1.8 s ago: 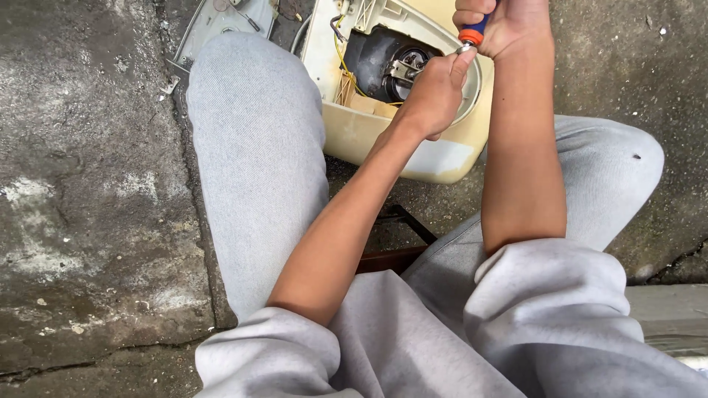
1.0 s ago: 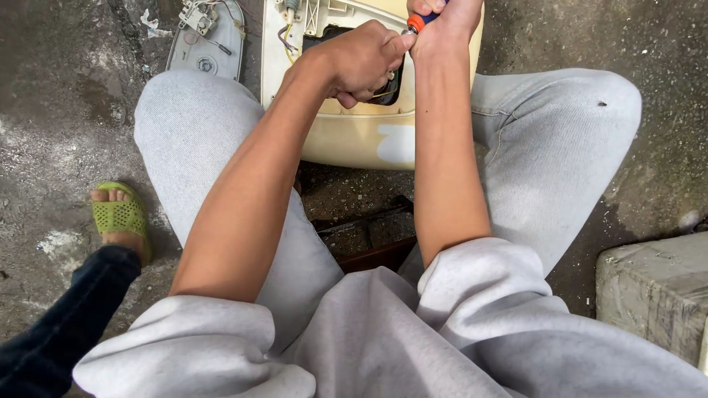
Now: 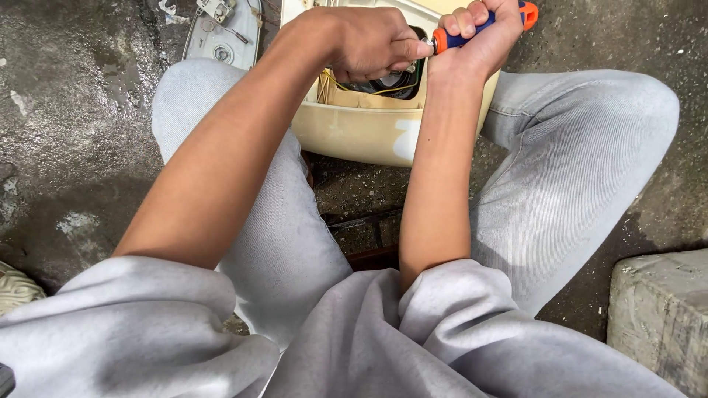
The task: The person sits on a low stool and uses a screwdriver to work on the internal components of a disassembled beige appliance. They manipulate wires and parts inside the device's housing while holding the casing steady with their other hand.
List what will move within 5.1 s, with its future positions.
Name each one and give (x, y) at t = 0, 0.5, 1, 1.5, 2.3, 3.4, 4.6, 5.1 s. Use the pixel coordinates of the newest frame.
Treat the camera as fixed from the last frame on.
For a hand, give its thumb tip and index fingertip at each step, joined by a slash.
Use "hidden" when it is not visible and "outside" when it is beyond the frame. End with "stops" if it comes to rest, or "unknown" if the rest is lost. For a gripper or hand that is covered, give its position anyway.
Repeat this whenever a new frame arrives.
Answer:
blue and orange screwdriver: (445, 40) (454, 31) (454, 39) (426, 37) (436, 28) (452, 12) (439, 26) (448, 38)
long metal wrench: hidden hidden (416, 66) (391, 70) (398, 66) (416, 53) (433, 45) (434, 53)
left hand: (433, 49)/(393, 62) (438, 41)/(421, 50) (441, 70)/(463, 79) (427, 59)/(453, 55) (435, 54)/(460, 68) (445, 45)/(449, 87) (434, 64)/(423, 77) (436, 72)/(407, 80)
right hand: (485, 4)/(492, 26) (444, 13)/(439, 43) (438, 33)/(452, 48) (406, 41)/(429, 35) (419, 31)/(434, 41) outside unknown

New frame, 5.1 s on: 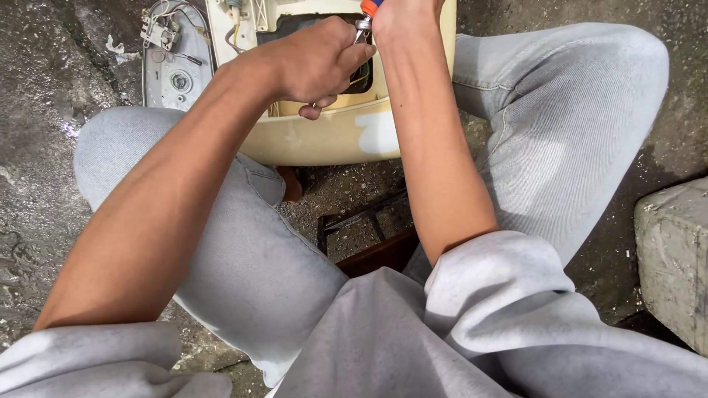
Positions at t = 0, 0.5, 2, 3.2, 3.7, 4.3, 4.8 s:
blue and orange screwdriver: (371, 7) (379, 12) (375, 7) (364, 6) (356, 6) (342, 23) (371, 7)
long metal wrench: (361, 28) (361, 31) (343, 48) (338, 50) (329, 52) (325, 54) (341, 50)
left hand: (369, 49)/(338, 66) (368, 59)/(323, 68) (382, 35)/(406, 37) (374, 26)/(402, 25) (373, 28)/(397, 24) (356, 35)/(382, 44) (383, 31)/(404, 43)

